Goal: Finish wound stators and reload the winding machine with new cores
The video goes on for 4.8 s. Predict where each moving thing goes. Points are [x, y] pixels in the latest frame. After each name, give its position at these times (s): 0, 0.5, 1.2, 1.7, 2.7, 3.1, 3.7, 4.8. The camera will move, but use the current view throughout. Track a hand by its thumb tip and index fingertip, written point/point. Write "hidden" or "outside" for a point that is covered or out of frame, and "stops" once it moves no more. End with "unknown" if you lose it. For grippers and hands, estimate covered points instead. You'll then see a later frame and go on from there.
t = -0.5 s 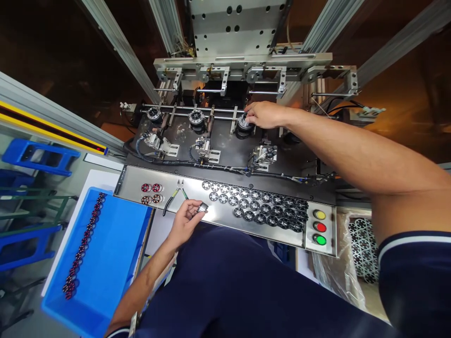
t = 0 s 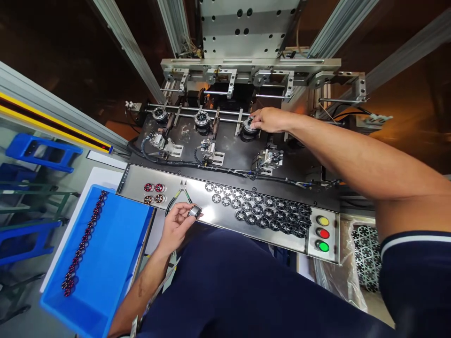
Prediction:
bare black and steel stator core: [195, 212] [176, 208] [182, 225] [193, 232] [314, 128] [312, 129] [310, 131] hidden
left hand: [195, 215]/[190, 207] [180, 213]/[179, 199] [187, 230]/[187, 207] [196, 233]/[202, 221] [178, 194]/[173, 182] [180, 195]/[175, 185] [181, 195]/[178, 186] [180, 203]/[180, 196]

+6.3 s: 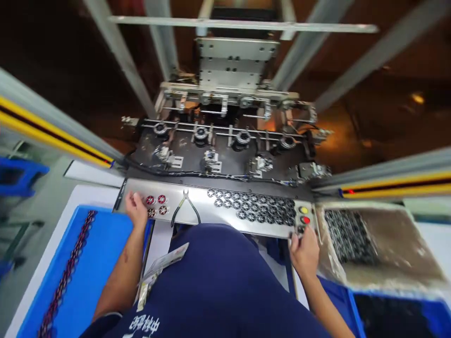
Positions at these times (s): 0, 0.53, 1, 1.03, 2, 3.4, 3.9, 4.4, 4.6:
left hand: [136, 192]/[132, 188] [141, 191]/[139, 188] [142, 190]/[146, 192] [143, 190]/[146, 192] [144, 191]/[149, 194] [149, 191]/[146, 189] unknown
right hand: [292, 233]/[307, 217] [299, 233]/[306, 225] [300, 223]/[303, 215] [300, 223]/[303, 215] [294, 226]/[296, 209] unknown

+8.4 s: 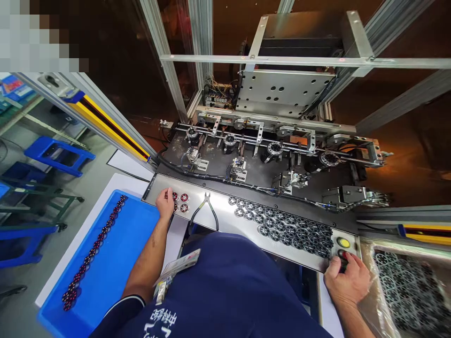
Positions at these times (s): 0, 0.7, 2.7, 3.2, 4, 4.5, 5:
left hand: [171, 187]/[170, 188] [166, 187]/[167, 188] [192, 147]/[195, 134] [193, 148]/[195, 134] [217, 142]/[217, 135] [227, 152]/[232, 140] [224, 156]/[232, 140]
right hand: [331, 253]/[337, 247] [329, 266]/[337, 251] [193, 126]/[197, 127] [204, 131]/[208, 131] [235, 142]/[236, 143] [234, 131]/[237, 132] [242, 138]/[246, 138]

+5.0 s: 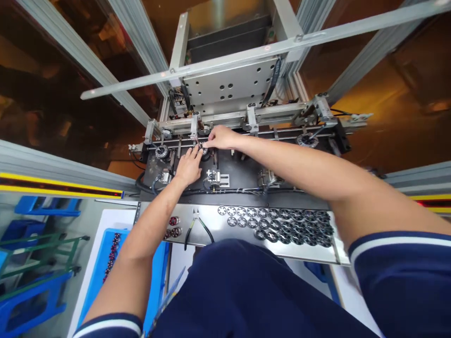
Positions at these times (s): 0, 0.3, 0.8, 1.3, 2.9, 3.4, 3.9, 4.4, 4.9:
left hand: [200, 168]/[203, 149] [200, 170]/[202, 149] [218, 165]/[218, 148] [252, 162]/[252, 144] [293, 162]/[314, 142] [293, 162]/[314, 142] [290, 161]/[316, 141] [282, 189]/[288, 165] [316, 157]/[317, 142]
right hand: [209, 149]/[213, 147] [263, 139]/[268, 144] [255, 142]/[260, 144] [247, 130]/[251, 129] [315, 117]/[318, 116] [315, 141]/[325, 136] [339, 115]/[341, 117] [391, 266]/[383, 254] [353, 268]/[362, 254]

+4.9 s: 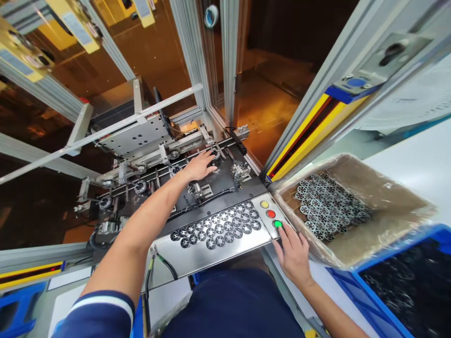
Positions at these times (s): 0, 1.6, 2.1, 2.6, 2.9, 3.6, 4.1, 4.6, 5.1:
copper-wound stator: hidden [117, 305] [125, 306] outside outside outside outside outside outside
left hand: [215, 165]/[215, 155] [131, 290]/[109, 295] [129, 286]/[102, 291] outside outside outside outside outside outside

